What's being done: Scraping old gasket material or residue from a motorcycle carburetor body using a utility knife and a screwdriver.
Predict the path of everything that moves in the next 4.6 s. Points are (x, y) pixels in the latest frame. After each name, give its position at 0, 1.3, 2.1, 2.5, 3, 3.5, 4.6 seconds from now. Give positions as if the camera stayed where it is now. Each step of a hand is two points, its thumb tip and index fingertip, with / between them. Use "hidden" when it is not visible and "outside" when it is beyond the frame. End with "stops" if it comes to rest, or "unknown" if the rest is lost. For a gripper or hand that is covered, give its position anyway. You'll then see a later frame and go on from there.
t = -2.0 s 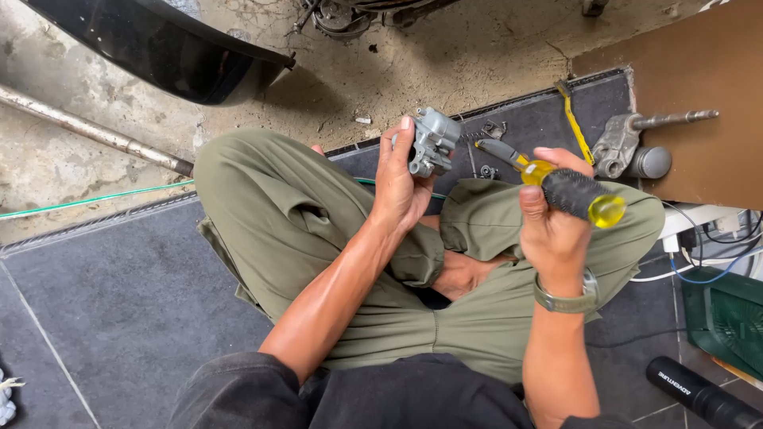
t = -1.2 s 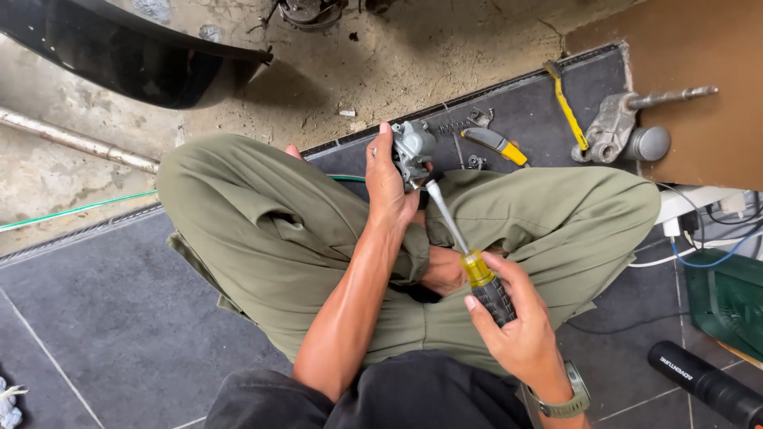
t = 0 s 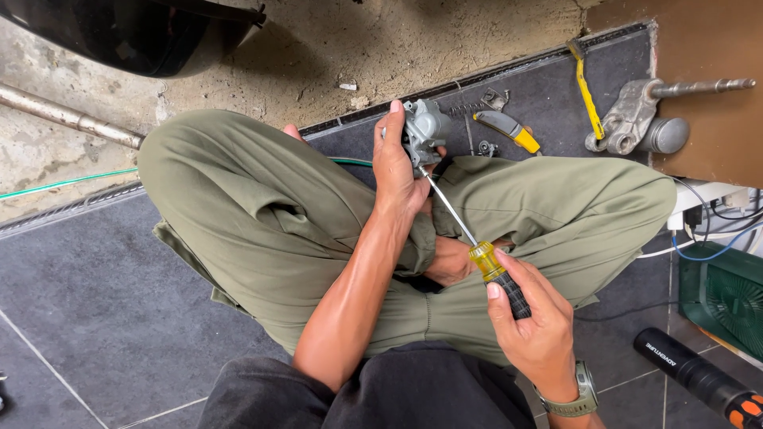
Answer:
yellow and black screwdriver: (483, 256) (466, 258) (480, 258) (479, 255) (477, 264) (482, 271) (479, 273)
left hand: (395, 104)/(402, 119) (376, 108)/(385, 120) (383, 109)/(400, 117) (379, 115)/(395, 122) (379, 125)/(391, 133) (388, 128)/(400, 132) (389, 128)/(402, 136)
right hand: (493, 285)/(501, 255) (472, 289)/(483, 258) (476, 288)/(499, 253) (483, 281)/(496, 254) (481, 287)/(493, 260) (507, 279)/(482, 289) (503, 277)/(463, 280)

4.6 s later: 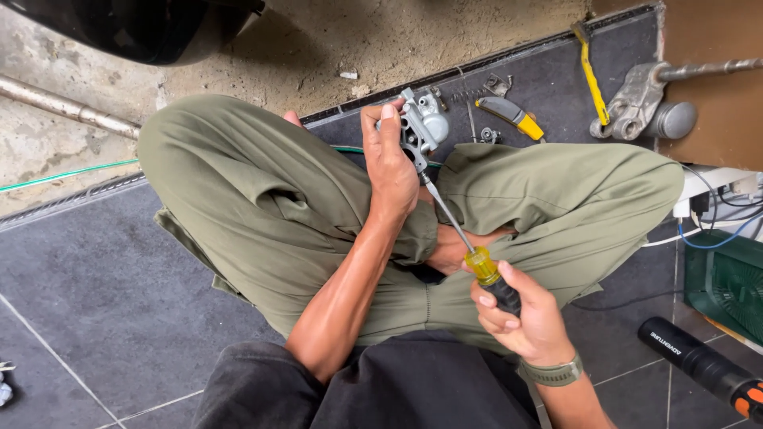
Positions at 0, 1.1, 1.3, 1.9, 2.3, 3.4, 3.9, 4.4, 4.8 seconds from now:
gray metal carburetor body: (421, 125) (426, 129) (419, 127) (420, 123) (414, 123) (410, 123) (412, 121) (406, 110) (402, 102)
yellow and black screwdriver: (478, 261) (478, 271) (476, 268) (472, 268) (472, 264) (480, 267) (477, 264) (484, 257) (493, 255)
left hand: (386, 114)/(398, 122) (388, 117)/(404, 118) (383, 114)/(396, 118) (379, 110)/(398, 113) (373, 110)/(391, 111) (369, 110)/(387, 110) (372, 108)/(390, 107) (365, 95)/(380, 100) (359, 89)/(379, 88)
right hand: (502, 264)/(462, 268) (492, 292)/(473, 275) (483, 293)/(490, 273) (500, 270)/(462, 273) (477, 288)/(488, 265) (479, 282)/(487, 250) (494, 259)/(458, 269) (475, 270)/(484, 240) (500, 250)/(467, 245)

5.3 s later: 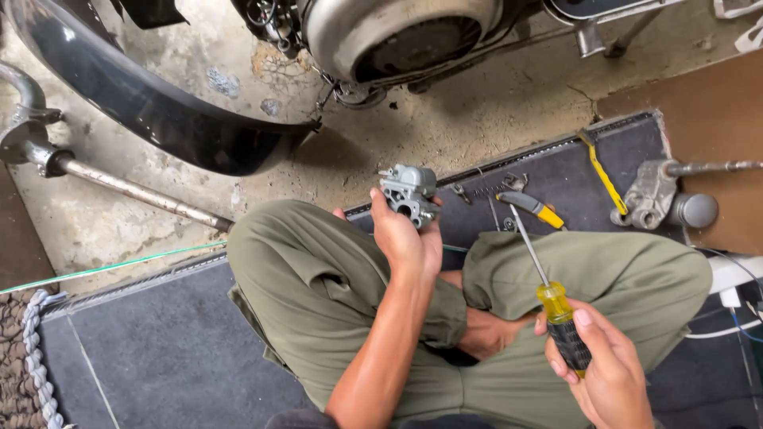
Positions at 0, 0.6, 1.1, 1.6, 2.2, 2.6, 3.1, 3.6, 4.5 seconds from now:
gray metal carburetor body: (409, 194) (433, 191) (441, 164) (436, 166) (438, 163) (442, 154) (434, 157) (425, 155) (432, 162)
yellow and black screwdriver: (551, 294) (569, 259) (589, 172) (578, 166) (597, 177) stops
yellow and gray utility knife: (533, 207) (533, 207) (533, 207) (533, 207) (537, 182) (543, 214) (534, 230) (543, 226) (556, 216)
left hand: (377, 193)/(386, 184) (399, 183)/(415, 174) (413, 127)/(434, 143) (415, 134)/(432, 148) (410, 135)/(439, 142) (417, 135)/(427, 146) (413, 146)/(430, 143) (403, 149)/(419, 140) (412, 151)/(436, 138)
right hand: (582, 314)/(545, 308) (581, 299)/(563, 275) (574, 195)/(595, 173) (554, 188)/(574, 165) (539, 194)/(549, 175) (530, 217)/(548, 196) (509, 223)/(515, 215) (519, 217)/(529, 211) (528, 210)/(541, 195)

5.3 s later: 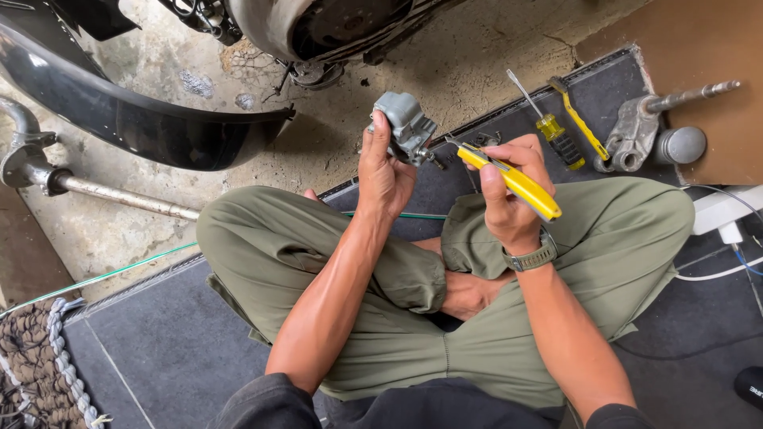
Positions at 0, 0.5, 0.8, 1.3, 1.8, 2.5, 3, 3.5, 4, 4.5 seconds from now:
gray metal carburetor body: (405, 127) (388, 124) (380, 124) (374, 126) (394, 135) (387, 133) (400, 129) (406, 129) (421, 137) (419, 145)
yellow and gray utility knife: (507, 178) (468, 177) (507, 136) (516, 119) (522, 106) (528, 114) stops
small yellow-handled wire brush: (579, 120) (579, 120) (579, 120) (579, 120) (579, 120) (579, 120) (579, 120) (568, 110) (510, 142) (483, 153)
left hand: (376, 110)/(387, 122) (377, 109)/(371, 129) (363, 110)/(353, 125) (347, 107)/(357, 122) (373, 116)/(374, 132) (360, 112)/(369, 123) (366, 118)/(372, 116) (385, 119)/(380, 113) (395, 120)/(397, 112) (396, 124)/(407, 121)
right hand: (490, 167)/(491, 151) (463, 175)/(458, 157) (509, 143)/(507, 121) (525, 134)/(528, 117) (519, 110)/(530, 131) (520, 120)/(504, 111) (651, 117)/(645, 96) (569, 121)/(572, 109) (515, 137)/(511, 127) (478, 149)/(484, 150)

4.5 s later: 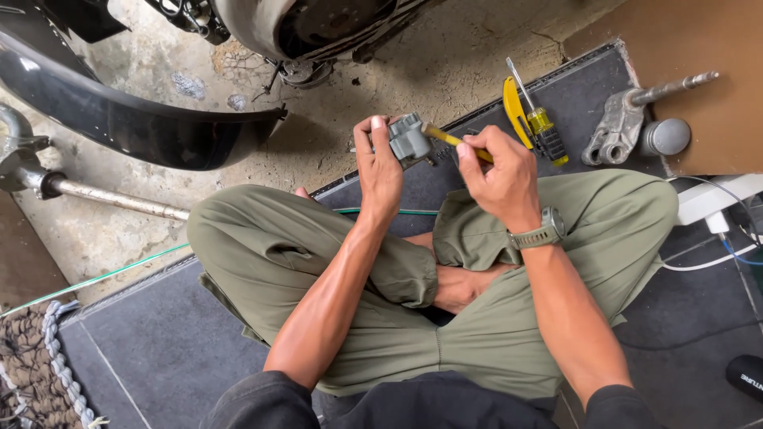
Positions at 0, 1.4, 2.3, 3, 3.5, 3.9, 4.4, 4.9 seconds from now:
left hand: (381, 120)/(393, 118) (388, 127)/(376, 105) (390, 138)/(369, 106) (397, 137)/(402, 110) (431, 147)/(413, 103) (428, 148)/(410, 105) stops

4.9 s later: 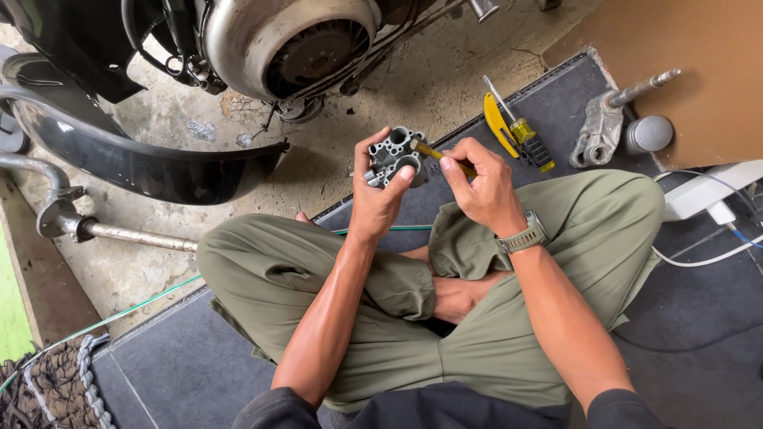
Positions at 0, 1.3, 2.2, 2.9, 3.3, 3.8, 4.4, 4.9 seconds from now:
gray metal carburetor body: (395, 157) (403, 162) (408, 163) (408, 165) (409, 167) stops
small yellow-handled wire brush: (452, 163) (467, 161) (470, 159) (474, 159) (468, 162) (469, 159) (466, 156) (463, 159)
left hand: (411, 169)/(386, 131) (420, 179)/(391, 135) (430, 183)/(401, 138) (428, 184)/(400, 140) (427, 184)/(400, 139) (432, 184)/(402, 140) (444, 183)/(402, 150) (446, 184)/(408, 152)

